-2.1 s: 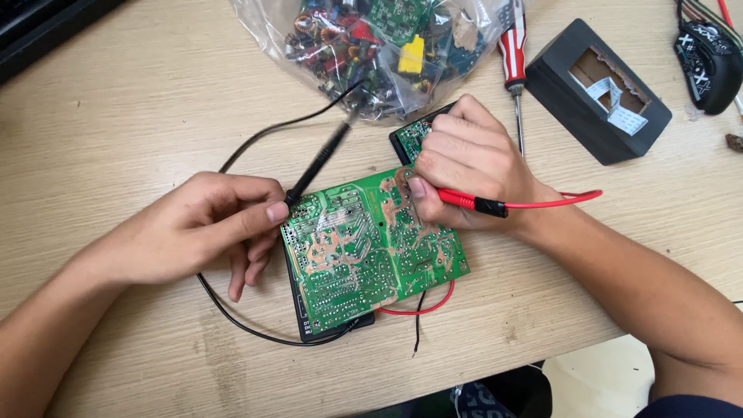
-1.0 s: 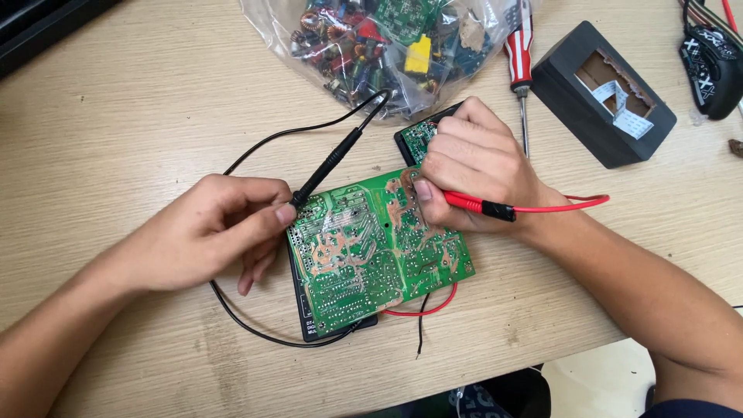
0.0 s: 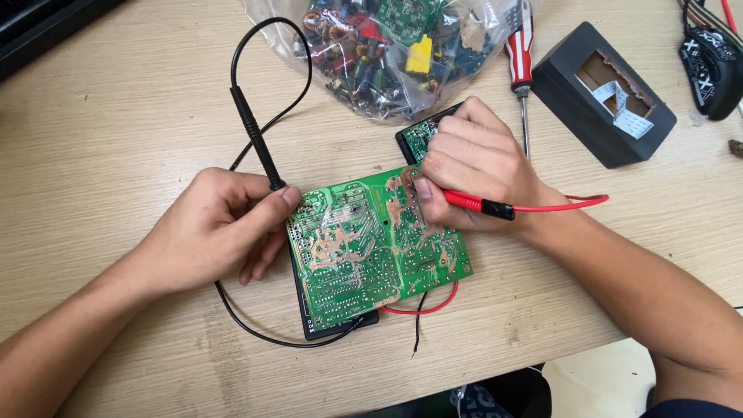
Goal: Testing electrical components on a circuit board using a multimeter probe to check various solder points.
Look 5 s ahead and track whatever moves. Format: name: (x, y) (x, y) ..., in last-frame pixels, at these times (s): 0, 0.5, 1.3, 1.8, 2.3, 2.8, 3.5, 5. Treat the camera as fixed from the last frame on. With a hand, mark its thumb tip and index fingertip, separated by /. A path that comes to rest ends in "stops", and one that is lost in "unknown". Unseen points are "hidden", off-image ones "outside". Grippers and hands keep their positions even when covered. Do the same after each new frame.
black multimeter probe: (257, 138) (257, 138) (248, 147) (247, 146) (247, 148) (248, 148) (251, 148) (252, 155)
red multimeter probe: (468, 202) (467, 201) (457, 225) (445, 243) (435, 244) (420, 224) (416, 256) (414, 230)
left hand: (303, 195)/(264, 259) (301, 200)/(264, 237) (303, 206)/(277, 242) (303, 205)/(286, 238) (303, 205)/(277, 243) (304, 205)/(284, 240) (304, 205)/(275, 245) (307, 212)/(287, 242)
right hand: (419, 172)/(444, 185) (417, 175)/(437, 182) (400, 207)/(428, 209) (389, 232)/(403, 219) (377, 249)/(379, 228) (385, 247)/(377, 226) (382, 262)/(371, 253) (382, 229)/(369, 217)

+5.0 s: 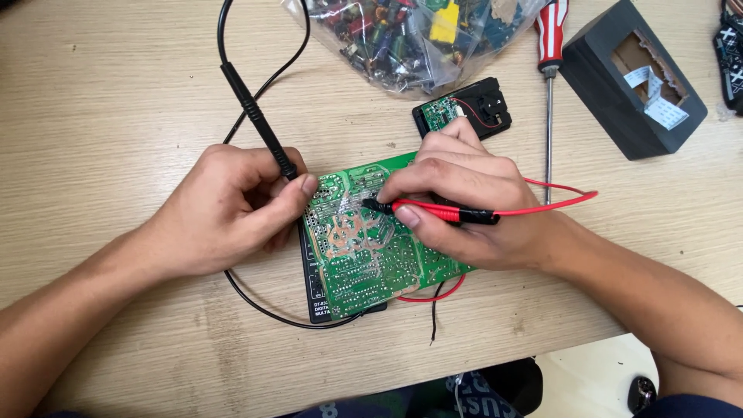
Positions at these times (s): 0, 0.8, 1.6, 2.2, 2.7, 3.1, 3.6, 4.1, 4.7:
red multimeter probe: (433, 212) (433, 210) (430, 206) (432, 202) (430, 201) (426, 199) (434, 200) (426, 188) (428, 189)
left hand: (315, 186)/(292, 217) (315, 183)/(281, 216) (315, 187)/(298, 210) (315, 187)/(299, 208) (316, 185)/(294, 213) (316, 185)/(296, 209) (319, 186)/(269, 214) stops
right hand: (399, 209)/(384, 195) (398, 210)/(385, 197) (394, 204)/(380, 192) (396, 205)/(382, 192) (395, 200)/(382, 191) (387, 204)/(376, 189) (393, 201)/(385, 191) (386, 191)/(382, 186) (386, 191)/(382, 188)

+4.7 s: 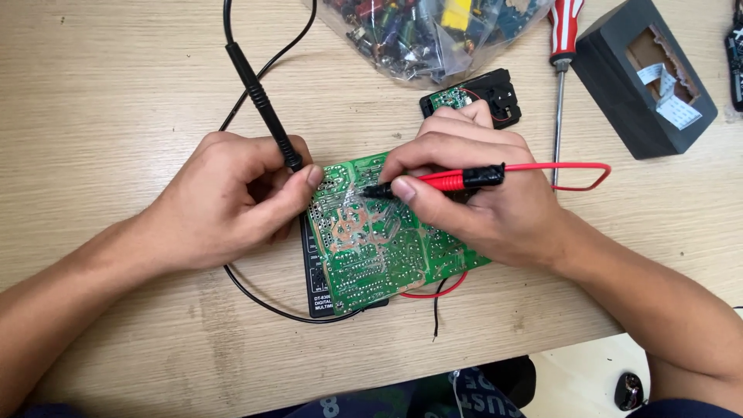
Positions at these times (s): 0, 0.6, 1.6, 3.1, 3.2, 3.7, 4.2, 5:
red multimeter probe: (435, 182) (433, 187) (432, 191) (433, 192) (424, 193) (428, 195) stops
left hand: (319, 178)/(270, 204) (318, 177)/(286, 204) (317, 175)/(282, 203) (316, 176)/(287, 203) (316, 175)/(287, 202) (316, 176)/(276, 208) (316, 173)/(273, 210) (315, 173)/(286, 212)

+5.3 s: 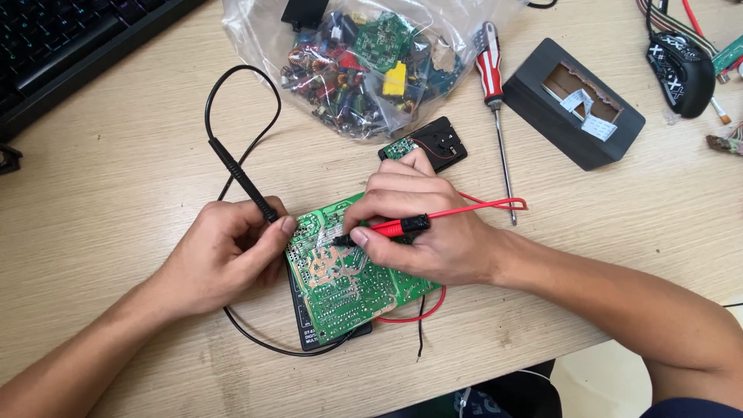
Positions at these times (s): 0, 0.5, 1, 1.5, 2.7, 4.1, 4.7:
left hand: (295, 224)/(274, 259) (295, 224)/(274, 262) (296, 223)/(273, 260) (296, 225)/(274, 263) (296, 225)/(267, 258) (298, 228)/(253, 258) (299, 228)/(255, 257)

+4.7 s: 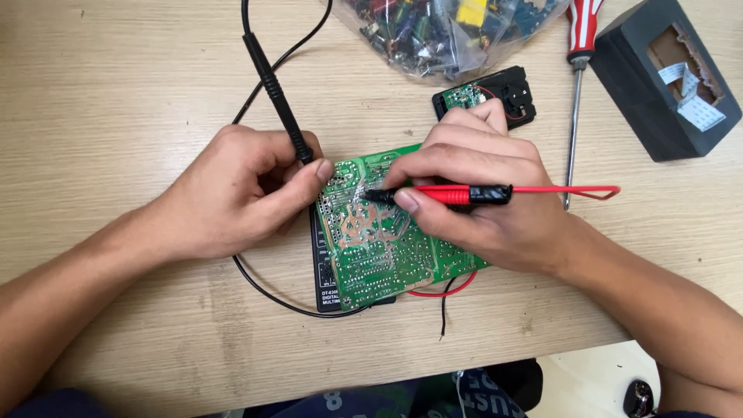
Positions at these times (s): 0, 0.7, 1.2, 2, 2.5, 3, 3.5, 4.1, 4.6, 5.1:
black multimeter probe: (276, 98) (276, 98) (276, 98) (276, 98) (275, 99) (274, 99) (274, 97) (276, 99) (275, 93) (236, 94)
red multimeter probe: (440, 195) (448, 194) (450, 196) (448, 198) (441, 195) (450, 192) (453, 195) (448, 188) stops
left hand: (329, 171)/(274, 198) (329, 172)/(270, 197) (329, 171)/(274, 198) (330, 170)/(271, 198) (327, 170)/(278, 197) (326, 169)/(270, 197) (326, 168)/(273, 196) (327, 167)/(277, 202) (332, 161)/(298, 213) (273, 112)/(319, 160)
right hand: (393, 195)/(389, 185) (402, 191)/(395, 184) (406, 191)/(396, 187) (403, 193)/(394, 189) (401, 192)/(390, 186) (410, 186)/(399, 182) (416, 190)/(401, 188) (409, 183)/(403, 182) (410, 185)/(403, 180) (411, 179)/(403, 179)

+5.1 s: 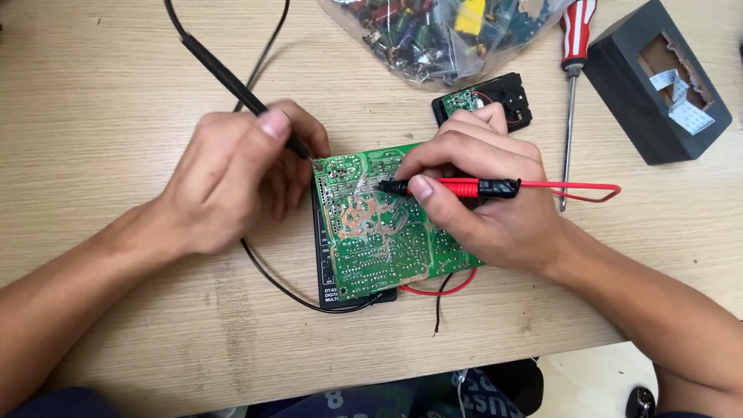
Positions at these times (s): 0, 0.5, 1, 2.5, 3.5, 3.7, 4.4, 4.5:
black multimeter probe: (245, 96) (244, 78) (229, 83) (274, 72) (292, 94) stops
left hand: (280, 113)/(322, 161) (289, 108)/(311, 157) (299, 106)/(321, 114) (309, 138)/(318, 128) (315, 144)/(324, 149) (313, 141)/(324, 142) (321, 137)/(317, 149) (320, 140)/(319, 147)

